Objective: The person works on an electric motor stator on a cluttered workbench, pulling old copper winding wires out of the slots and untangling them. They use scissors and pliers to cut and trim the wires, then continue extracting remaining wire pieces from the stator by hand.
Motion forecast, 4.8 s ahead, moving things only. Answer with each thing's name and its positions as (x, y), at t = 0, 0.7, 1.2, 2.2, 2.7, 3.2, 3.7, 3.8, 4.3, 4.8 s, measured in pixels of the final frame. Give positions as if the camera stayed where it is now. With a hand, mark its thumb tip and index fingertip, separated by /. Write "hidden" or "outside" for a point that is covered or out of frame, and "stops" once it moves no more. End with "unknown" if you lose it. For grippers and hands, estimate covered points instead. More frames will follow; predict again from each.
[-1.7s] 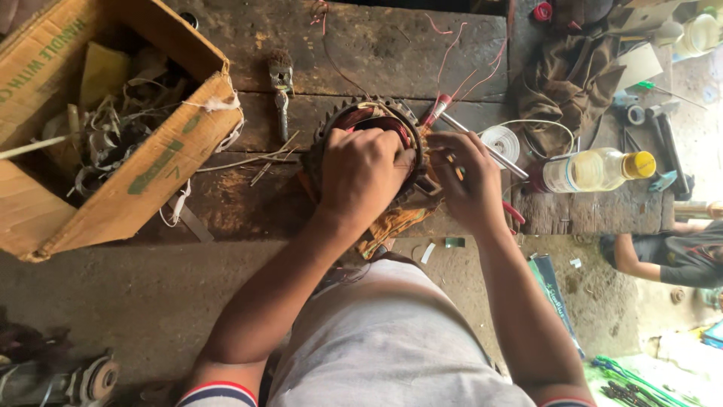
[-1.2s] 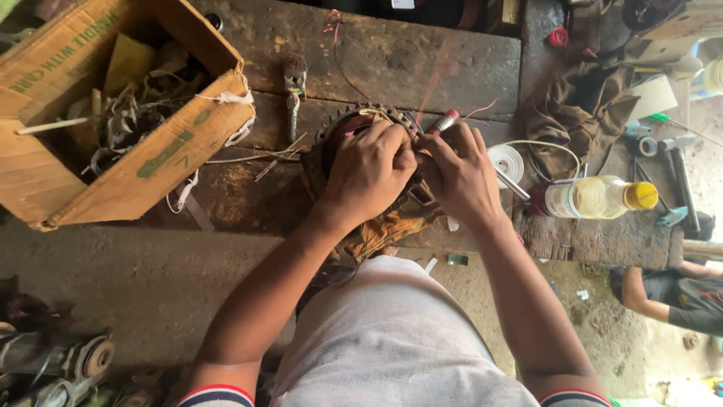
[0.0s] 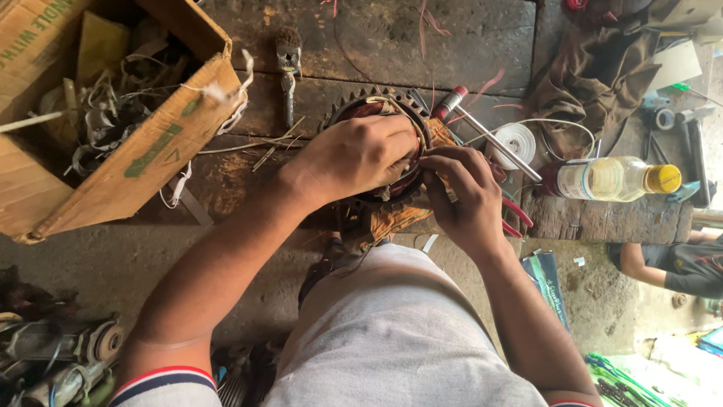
copper lead wires: (432, 79) (426, 92) (435, 106) (453, 71) (453, 65) (438, 57) (445, 64) (445, 52) (435, 61) (441, 113)
left hand: (408, 161)/(411, 147) (401, 164)/(406, 161) (408, 152)/(411, 140) (401, 146)/(408, 131) (401, 140)/(410, 129) (400, 159)/(407, 134) (397, 133)/(402, 115) (388, 112)/(380, 95) (390, 156)/(393, 146) (385, 161)/(389, 164)
right hand: (430, 174)/(425, 159) (426, 174)/(424, 158) (425, 177)/(427, 145) (410, 189)/(416, 145) (421, 189)/(420, 149) (417, 189)/(418, 146) (418, 179)/(416, 135) (419, 180)/(417, 137) (422, 121)/(422, 120) (456, 96)/(444, 103)

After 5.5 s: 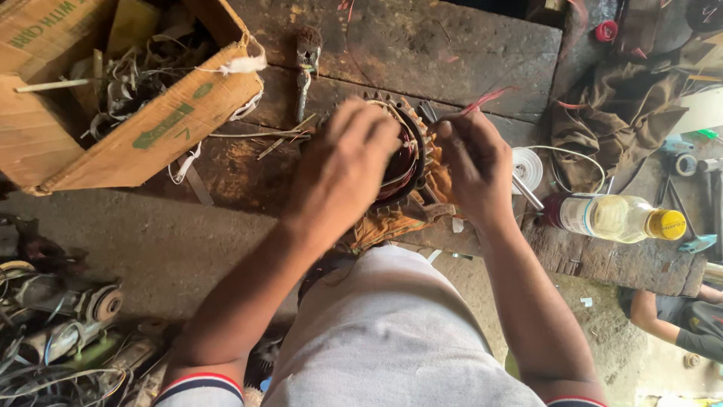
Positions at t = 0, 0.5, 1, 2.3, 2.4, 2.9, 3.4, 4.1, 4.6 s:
long white insulation sleeve: (574, 153) (574, 153) (574, 153) (574, 153) (574, 153) (574, 153) (574, 153) (574, 153) (540, 166)
copper lead wires: (463, 111) (456, 121) (355, 70) (380, 148) (380, 178) (330, 241) (414, 205) (306, 240) (342, 188)
left hand: (387, 141)/(387, 126) (419, 183)/(408, 151) (414, 184)/(409, 151) (382, 165)/(378, 154) (379, 167)/(381, 158) (358, 184)/(366, 177) (417, 207)/(410, 198) (314, 227)/(307, 211) (342, 220)/(339, 210)
right hand: (447, 129)/(441, 131) (468, 119)/(459, 125) (626, 150)/(627, 138) (409, 161)/(412, 157) (475, 191)/(472, 172) (457, 157)/(456, 137) (427, 214)/(428, 202) (505, 153)/(506, 137) (572, 184)/(568, 171)

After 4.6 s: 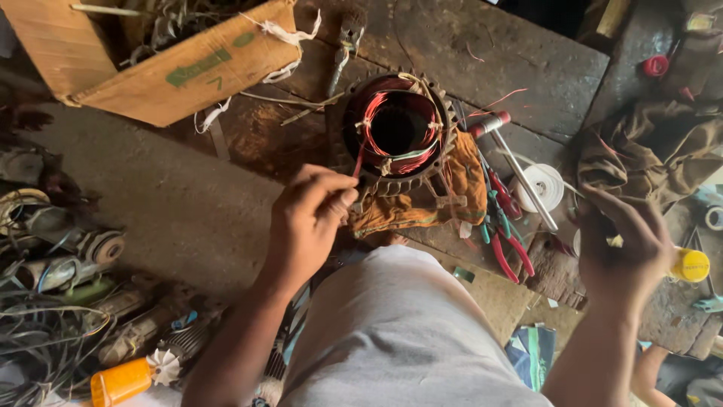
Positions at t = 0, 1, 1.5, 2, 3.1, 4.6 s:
teal-handled scissors: (493, 206) (493, 206) (493, 206) hidden (508, 203) (507, 208)
long white insulation sleeve: (563, 183) (383, 174) (498, 236) (668, 216) (594, 188) (586, 182)
copper lead wires: (357, 172) (390, 203) hidden hidden (334, 173) (334, 173)
left hand: (352, 195)/(351, 185) (385, 219)/(402, 200) (429, 228)/(437, 218) (521, 203)/(521, 207) (504, 189)/(500, 186) (500, 372)/(531, 380)
right hand: (592, 208)/(591, 193) (411, 238)/(417, 225) (515, 269)/(529, 257) (472, 215)/(496, 192) (493, 222)/(506, 206) (544, 304)/(520, 289)

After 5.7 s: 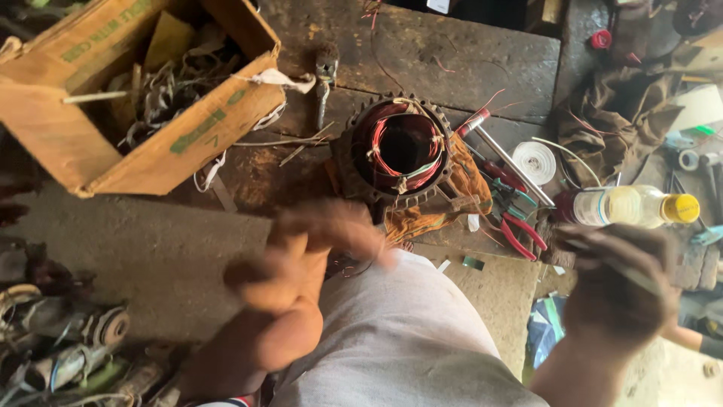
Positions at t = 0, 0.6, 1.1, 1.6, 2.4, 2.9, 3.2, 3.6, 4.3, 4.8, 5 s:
short white sleeve piece: (621, 269) (595, 295) (494, 258) (502, 263) (512, 261) (433, 256) (406, 305) (378, 192) (386, 183) stops
beige insulation sleeve: (280, 142) (280, 142) (280, 142) (280, 142) (280, 142) (280, 142) (280, 142) (280, 142) (280, 142) (286, 128) (267, 122)
copper lead wires: (378, 232) (351, 198) (347, 221) (347, 219) (393, 253) (369, 198) (363, 223) (395, 289) (442, 274) stops
left hand: (295, 336)/(311, 279) (317, 278)/(326, 268) (411, 263)/(408, 248) (417, 267)/(417, 248) (409, 275)/(408, 233) (418, 270)/(429, 238) (390, 294)/(409, 294) (383, 208)/(382, 201) (306, 148)/(302, 140) (267, 135)/(264, 136) (269, 131)/(264, 129)
right hand: (598, 252)/(594, 239) (541, 274)/(554, 270) (455, 262)/(472, 248) (461, 265)/(485, 255) (458, 256)/(478, 249) (424, 272)/(444, 255) (407, 349)/(419, 316) (393, 385)/(404, 338) (529, 310)/(536, 290) (499, 283)/(506, 259) (530, 288)/(533, 277)

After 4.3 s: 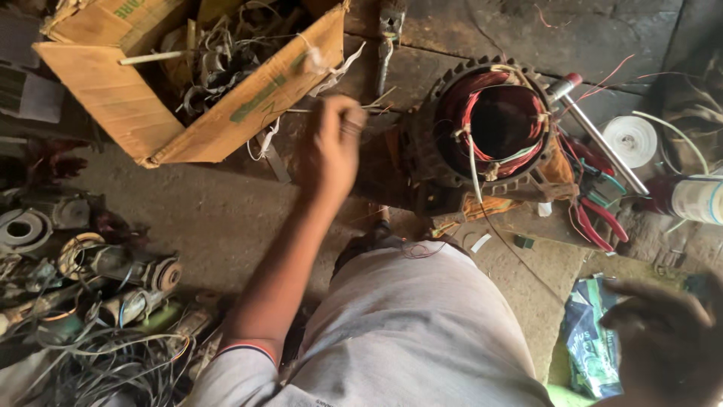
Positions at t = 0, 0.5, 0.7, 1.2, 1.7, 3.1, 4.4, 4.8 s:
teal-handled scissors: (593, 175) (593, 175) (593, 175) (593, 175) hidden (552, 179) (548, 175) (542, 180)
beige insulation sleeve: (297, 111) (341, 93) (324, 86) (603, 391) (557, 130) (620, 131) (592, 164) (580, 171)
left hand: (368, 119)/(363, 109) (320, 100)/(317, 101) (325, 97)/(319, 94) (493, 343)/(510, 325) (488, 292)/(500, 272) (564, 144)/(552, 146) (553, 171)/(542, 165) (549, 183)/(528, 176)
right hand: (609, 311)/(618, 290) (576, 280)/(589, 254) (616, 289)/(619, 277) (551, 363)/(570, 338) (573, 175)/(579, 158) (548, 188)/(557, 180) (542, 199)/(549, 187) (527, 208)/(539, 187)

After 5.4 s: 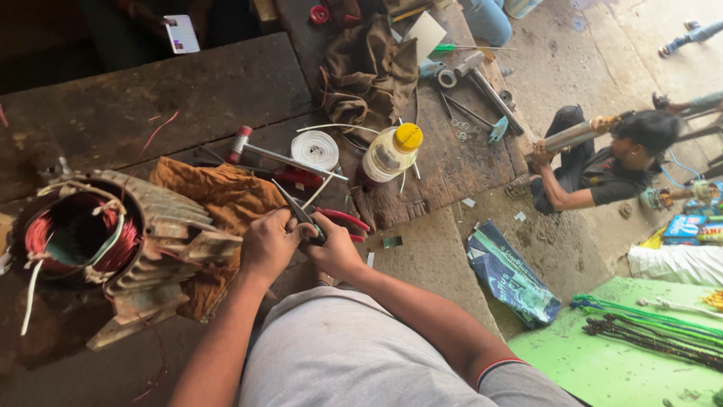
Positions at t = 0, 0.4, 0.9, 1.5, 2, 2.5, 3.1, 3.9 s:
teal-handled scissors: (303, 217) (306, 219) (302, 220) (303, 168) (283, 192) stops
beige insulation sleeve: (316, 193) (320, 194) (311, 194) (310, 228) (308, 266) (376, 213) (401, 253) (367, 268)
copper lead wires: (79, 404) (79, 404) (79, 404) (79, 404) (79, 404) (79, 404) (115, 392) (158, 378)
left hand: (320, 228)/(289, 229) (320, 228)/(287, 234) (315, 228)/(284, 237) (303, 255)/(298, 248) (305, 297)/(304, 301) outside (211, 230)/(217, 214) (269, 281)/(269, 263)
right hand: (299, 243)/(302, 226) (305, 245)/(302, 228) (296, 244)/(292, 226) (304, 188)/(313, 153) (333, 261)/(308, 265) (358, 225)/(347, 218) (360, 246)/(357, 236) (336, 272)/(351, 258)

